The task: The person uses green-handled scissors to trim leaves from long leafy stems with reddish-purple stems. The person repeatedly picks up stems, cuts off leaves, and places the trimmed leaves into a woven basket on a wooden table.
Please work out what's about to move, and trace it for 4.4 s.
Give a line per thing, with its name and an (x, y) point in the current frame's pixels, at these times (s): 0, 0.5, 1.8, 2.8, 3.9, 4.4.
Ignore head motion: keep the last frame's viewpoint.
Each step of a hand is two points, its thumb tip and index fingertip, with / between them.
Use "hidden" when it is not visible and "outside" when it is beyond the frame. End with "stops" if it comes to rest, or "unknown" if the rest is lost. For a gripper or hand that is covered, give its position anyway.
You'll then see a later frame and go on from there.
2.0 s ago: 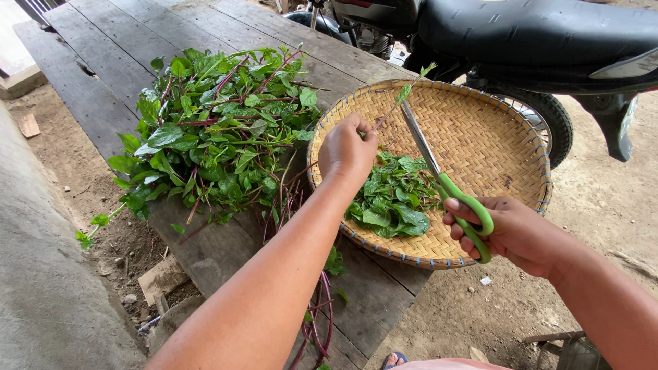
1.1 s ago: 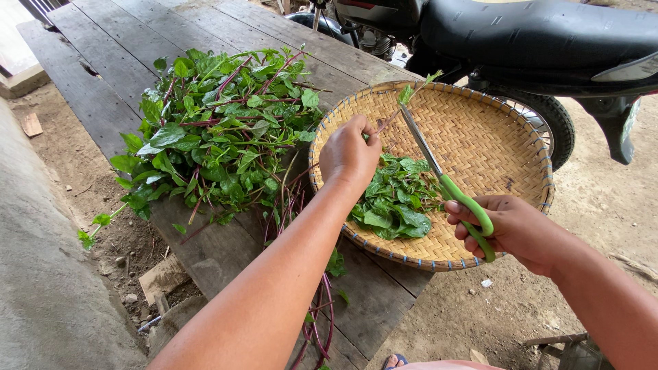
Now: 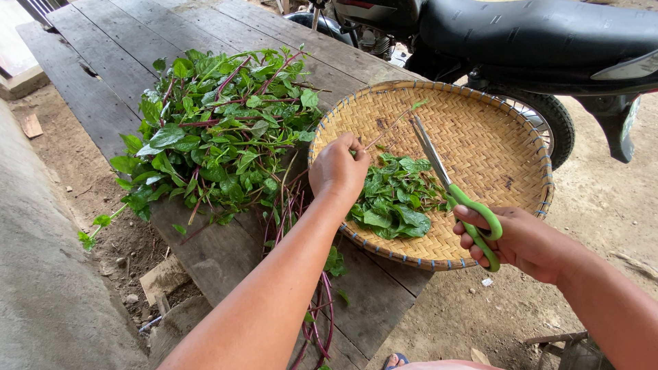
green-handled scissors: (449, 188) (450, 181) (444, 179) (416, 189) (323, 205) (288, 176)
thin brownish leafy stem: (370, 145) (364, 144) (370, 147) (309, 151) (281, 248) (281, 248)
left hand: (362, 153)/(357, 156) (356, 151)/(351, 151) (366, 151)/(362, 151) (311, 153)/(312, 158) (269, 195)/(262, 188) (237, 156)/(230, 149)
right hand: (462, 204)/(460, 229) (467, 200)/(460, 222) (475, 192)/(451, 209) (442, 199)/(426, 226) (343, 213)/(338, 237) (305, 184)/(303, 200)

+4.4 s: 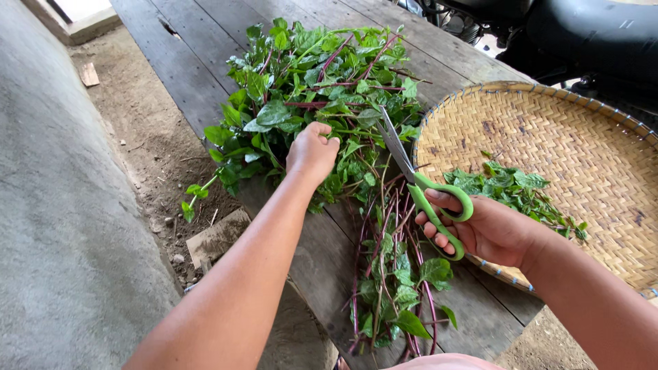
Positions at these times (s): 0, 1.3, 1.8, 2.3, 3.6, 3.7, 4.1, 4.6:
green-handled scissors: (412, 179) (411, 174) (435, 192) (525, 204) (604, 220) (603, 219) (633, 206) (631, 197)
slender reddish leafy stem: (321, 104) (324, 83) (376, 72) (466, 89) (585, 115) (585, 114) (592, 127) (607, 138)
left hand: (337, 141)/(327, 132) (301, 108)/(298, 106) (351, 122)/(343, 122) (434, 134)/(428, 141) (531, 155)/(529, 163) (525, 158)/(521, 163) (523, 171)/(530, 178) (536, 177)/(540, 185)
right hand: (437, 193)/(424, 208) (431, 187)/(422, 212) (458, 210)/(445, 234) (555, 226)/(527, 250) (653, 247)/(606, 273) (648, 245)/(603, 270) outside/(625, 257) outside/(625, 249)

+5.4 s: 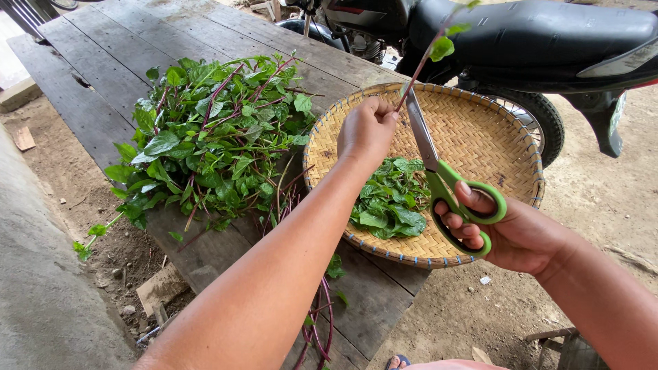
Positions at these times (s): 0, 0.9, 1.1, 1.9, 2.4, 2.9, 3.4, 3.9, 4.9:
green-handled scissors: (433, 165) (430, 168) (430, 168) (440, 165) (438, 165) (441, 168) (420, 180) (357, 209) (289, 180)
slender reddish leafy stem: (401, 101) (379, 124) (378, 124) (375, 142) (374, 143) (365, 144) (335, 158) (298, 227) (300, 246)
left hand: (394, 115)/(390, 119) (372, 138)/(367, 141) (371, 138)/(368, 141) (368, 151)/(364, 153) (369, 150)/(364, 154) (361, 148)/(356, 155) (333, 166)/(333, 171) (287, 212)/(280, 207) (236, 154)/(230, 146)
right hand: (463, 184)/(444, 210) (457, 184)/(441, 205) (457, 188)/(441, 210) (468, 177)/(448, 195) (464, 183)/(446, 207) (466, 182)/(446, 207) (447, 190)/(430, 218) (379, 218)/(369, 242) (308, 188)/(304, 208)

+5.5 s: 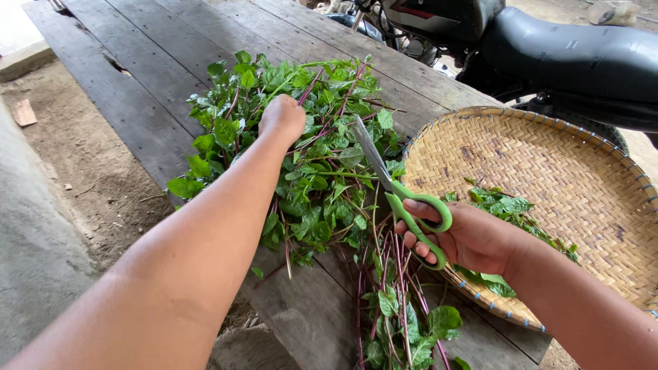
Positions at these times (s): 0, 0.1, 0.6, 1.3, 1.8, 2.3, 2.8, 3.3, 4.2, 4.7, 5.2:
green-handled scissors: (391, 188) (386, 186) (395, 184) (435, 182) (489, 205) (560, 218) (623, 237) (630, 300) (629, 294) (612, 280) outside
thick purple leafy stem: (298, 105) (300, 100) (306, 98) (327, 7) (372, 65) (415, 130) (492, 109) (479, 115) (499, 113) (516, 114) (504, 122)
left hand: (297, 110)/(295, 106) (300, 106)/(298, 103) (310, 102)/(304, 102) (337, 3)/outside (369, 68)/(364, 69) (408, 116)/(400, 119) (483, 122)/(470, 109) (469, 130)/(457, 117) (488, 130)/(476, 116) (506, 132)/(493, 116) (484, 156)/(473, 140)
right hand: (415, 203)/(403, 225) (409, 200)/(399, 222) (415, 198)/(405, 219) (463, 201)/(443, 224) (521, 226)/(490, 253) (594, 237)/(562, 263) outside/(624, 288) outside/(652, 355) outside/(653, 346) outside/(633, 334) outside

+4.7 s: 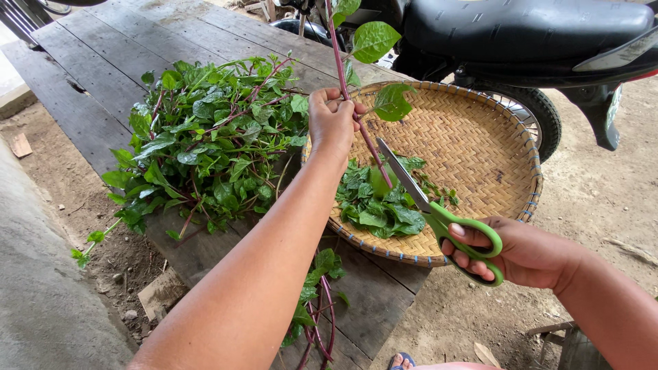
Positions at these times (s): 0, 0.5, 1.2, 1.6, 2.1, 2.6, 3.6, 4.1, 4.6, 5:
green-handled scissors: (427, 208) (435, 182) (419, 163) (420, 180) (419, 179) (429, 167) (434, 146) (433, 148) (429, 155) (428, 148)
thick purple leafy stem: (343, 87) (343, 95) (373, 101) (362, 101) (375, 101) (371, 102) (377, 108) (386, 83) (379, 97) (373, 99)
left hand: (348, 103)/(339, 92) (345, 126)/(336, 114) (369, 139)/(362, 126) (361, 135)/(355, 123) (368, 137)/(364, 123) (364, 137)/(360, 126) (367, 149)/(354, 139) (389, 100)/(380, 99) (379, 107)/(378, 111) (373, 111)/(377, 111)
right hand: (456, 227)/(447, 249) (470, 194)/(451, 225) (448, 177)/(437, 203) (452, 194)/(440, 220) (448, 188)/(439, 216) (460, 176)/(442, 203) (457, 164)/(447, 187) (460, 168)/(447, 191) (455, 174)/(443, 197) (460, 155)/(439, 174)

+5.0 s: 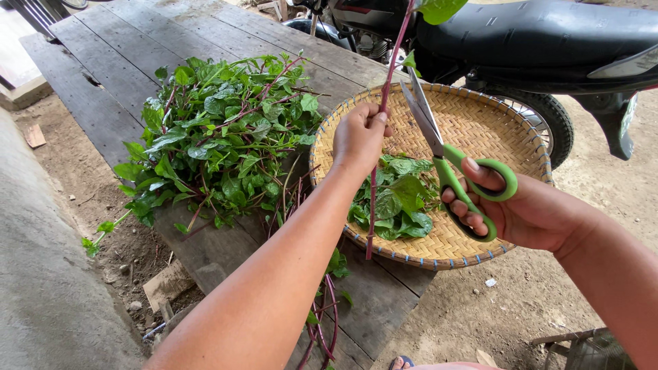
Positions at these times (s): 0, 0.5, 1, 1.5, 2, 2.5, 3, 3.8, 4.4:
green-handled scissors: (439, 152) (442, 149) (448, 137) (451, 131) (462, 130) (471, 118) (478, 120) (469, 149) (468, 136)
thick purple leafy stem: (385, 101) (391, 111) (384, 116) (386, 123) (380, 128) (372, 142) (367, 148) (355, 147) (363, 150)
left hand: (384, 113)/(387, 113) (391, 121)/(396, 121) (383, 131)/(383, 136) (385, 136)/(385, 140) (379, 138)/(379, 144) (373, 149)/(370, 148) (368, 152)/(366, 149) (358, 148)/(357, 148) (362, 151)/(368, 153)
right hand: (472, 160)/(449, 178) (468, 164)/(453, 190) (475, 150)/(453, 177) (477, 148)/(459, 173) (485, 145)/(463, 171) (499, 128)/(476, 151) (504, 133)/(483, 156) (502, 159)/(478, 188) (508, 144)/(480, 183)

